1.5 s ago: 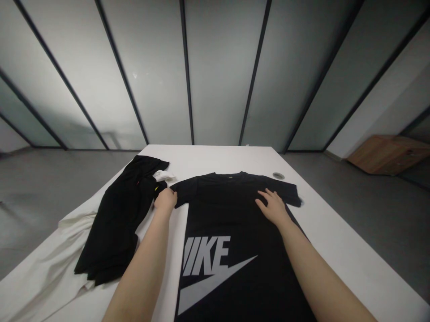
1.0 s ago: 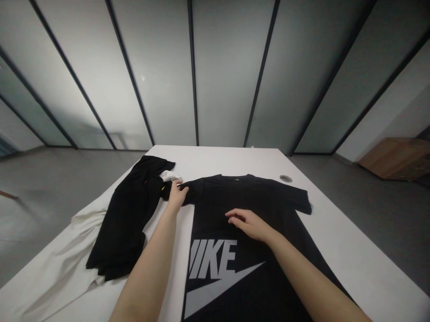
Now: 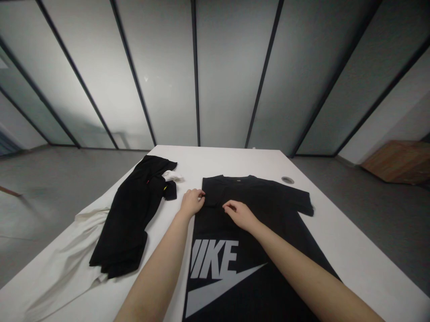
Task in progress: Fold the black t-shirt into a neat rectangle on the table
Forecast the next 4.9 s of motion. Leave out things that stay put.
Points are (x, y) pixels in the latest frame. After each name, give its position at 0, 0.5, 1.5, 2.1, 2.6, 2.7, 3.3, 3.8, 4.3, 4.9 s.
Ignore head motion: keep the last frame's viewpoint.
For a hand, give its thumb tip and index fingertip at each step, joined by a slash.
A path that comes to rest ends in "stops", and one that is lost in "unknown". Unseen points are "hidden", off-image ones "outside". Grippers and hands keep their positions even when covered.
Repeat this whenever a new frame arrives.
black Nike t-shirt: (245, 244) (245, 244) (253, 256) (247, 251) (248, 250) (247, 250) (233, 236) (227, 218) (227, 220) (225, 233)
left hand: (203, 198)/(205, 195) (202, 195)/(204, 190) (194, 191)/(199, 188) (193, 190)/(199, 188) (203, 193)/(207, 190) (205, 193)/(209, 190) (201, 188)/(201, 183) (206, 197)/(201, 189) (204, 201)/(200, 189) (201, 211)/(197, 197)
right hand: (226, 208)/(222, 209) (211, 201)/(213, 191) (199, 197)/(200, 188) (204, 189)/(205, 179) (215, 198)/(214, 189) (223, 203)/(224, 193) (212, 215)/(216, 200) (208, 198)/(209, 189) (254, 203)/(253, 197) (249, 216)/(247, 207)

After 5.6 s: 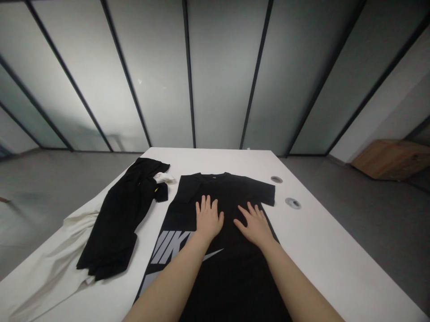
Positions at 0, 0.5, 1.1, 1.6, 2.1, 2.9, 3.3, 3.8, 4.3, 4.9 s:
black Nike t-shirt: (215, 234) (215, 235) (216, 235) (217, 232) (216, 233) (217, 233) (218, 234) (218, 236) (217, 235) (219, 259)
left hand: (221, 212)/(216, 200) (228, 218)/(224, 205) (229, 218)/(225, 205) (208, 194)/(214, 196) (205, 196)/(210, 195) (208, 196)/(214, 194) (228, 206)/(232, 206) (238, 219)/(242, 220) (238, 221)/(235, 213) (202, 222)/(197, 213)
right hand: (236, 220)/(239, 206) (234, 221)/(233, 209) (264, 204)/(268, 199) (278, 196)/(273, 194) (262, 182)/(263, 177) (236, 192)/(237, 186) (239, 188)/(238, 186) (232, 189)/(239, 181) (238, 197)/(238, 189) (237, 224)/(237, 211)

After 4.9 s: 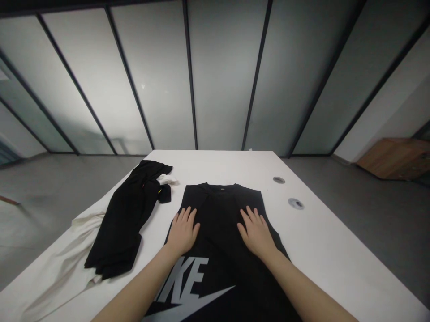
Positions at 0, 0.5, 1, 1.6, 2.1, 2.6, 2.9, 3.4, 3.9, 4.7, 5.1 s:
black Nike t-shirt: (222, 259) (224, 282) (224, 280) (224, 281) (223, 281) (223, 281) (222, 281) (224, 275) (224, 269) (223, 266) (219, 247)
left hand: (205, 222)/(199, 214) (188, 196)/(198, 201) (194, 197)/(195, 190) (199, 212)/(194, 207) (199, 204)/(202, 201) (194, 207)/(192, 198) (182, 198)/(181, 198) (185, 195)/(183, 195) (202, 199)/(201, 191) (198, 230)/(194, 214) (200, 208)/(195, 196)
right hand: (239, 224)/(240, 211) (254, 200)/(242, 202) (249, 200)/(246, 192) (244, 213)/(245, 208) (238, 216)/(232, 212) (241, 210)/(242, 200) (247, 203)/(250, 195) (257, 197)/(259, 197) (240, 198)/(239, 190) (242, 230)/(245, 214) (237, 208)/(241, 197)

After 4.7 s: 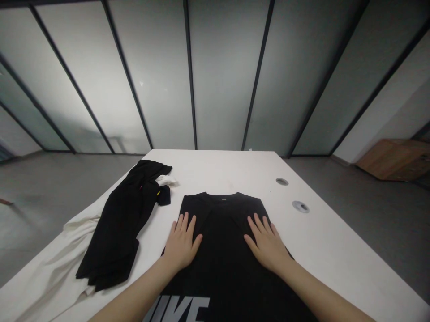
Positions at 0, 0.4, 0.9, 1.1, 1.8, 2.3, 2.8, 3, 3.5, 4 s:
black Nike t-shirt: (225, 273) (221, 253) (219, 237) (220, 245) (220, 215) (219, 213) (216, 222) (216, 216) (218, 201) (218, 201)
left hand: (199, 234)/(194, 217) (201, 211)/(195, 198) (197, 217)/(192, 203) (193, 236)/(188, 218) (201, 208)/(195, 196) (194, 207)/(196, 205) (198, 266)/(200, 240) (202, 257)/(201, 234) (195, 204)/(202, 204) (158, 207)/(160, 205)
right hand: (245, 234)/(248, 218) (239, 211)/(243, 199) (240, 218)/(241, 206) (247, 238)/(247, 221) (235, 213)/(237, 200) (243, 205)/(240, 200) (245, 276)/(242, 247) (238, 265)/(236, 240) (237, 206)/(233, 202) (273, 209)/(267, 203)

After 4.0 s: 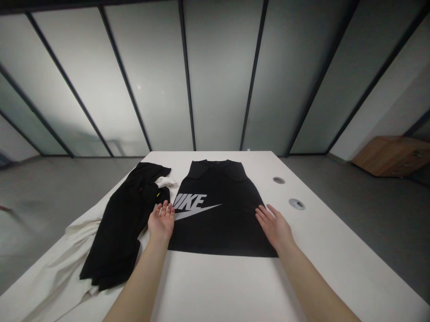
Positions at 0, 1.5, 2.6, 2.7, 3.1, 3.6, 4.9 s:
left hand: (159, 208)/(160, 206) (194, 219)/(186, 208) (219, 259)/(216, 235) (220, 263)/(217, 249) (208, 265)/(212, 262) (211, 243)/(215, 245) (204, 226)/(200, 211)
right hand: (270, 207)/(264, 201) (235, 237)/(243, 215) (227, 263)/(220, 252) (227, 264)/(223, 261) (242, 269)/(234, 262) (239, 248)/(228, 246) (243, 234)/(241, 226)

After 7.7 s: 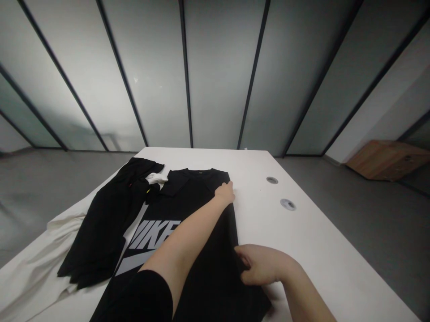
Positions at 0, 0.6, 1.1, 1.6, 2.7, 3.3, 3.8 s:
black Nike t-shirt: (191, 228) (184, 233) (183, 233) (182, 234) (181, 232) (182, 215) (182, 210)
left hand: (232, 196)/(231, 187) (212, 186)/(214, 185) (203, 191)/(206, 183) (203, 188)/(206, 183) (215, 200)/(214, 193) (216, 194)/(214, 184) (215, 186)/(215, 184)

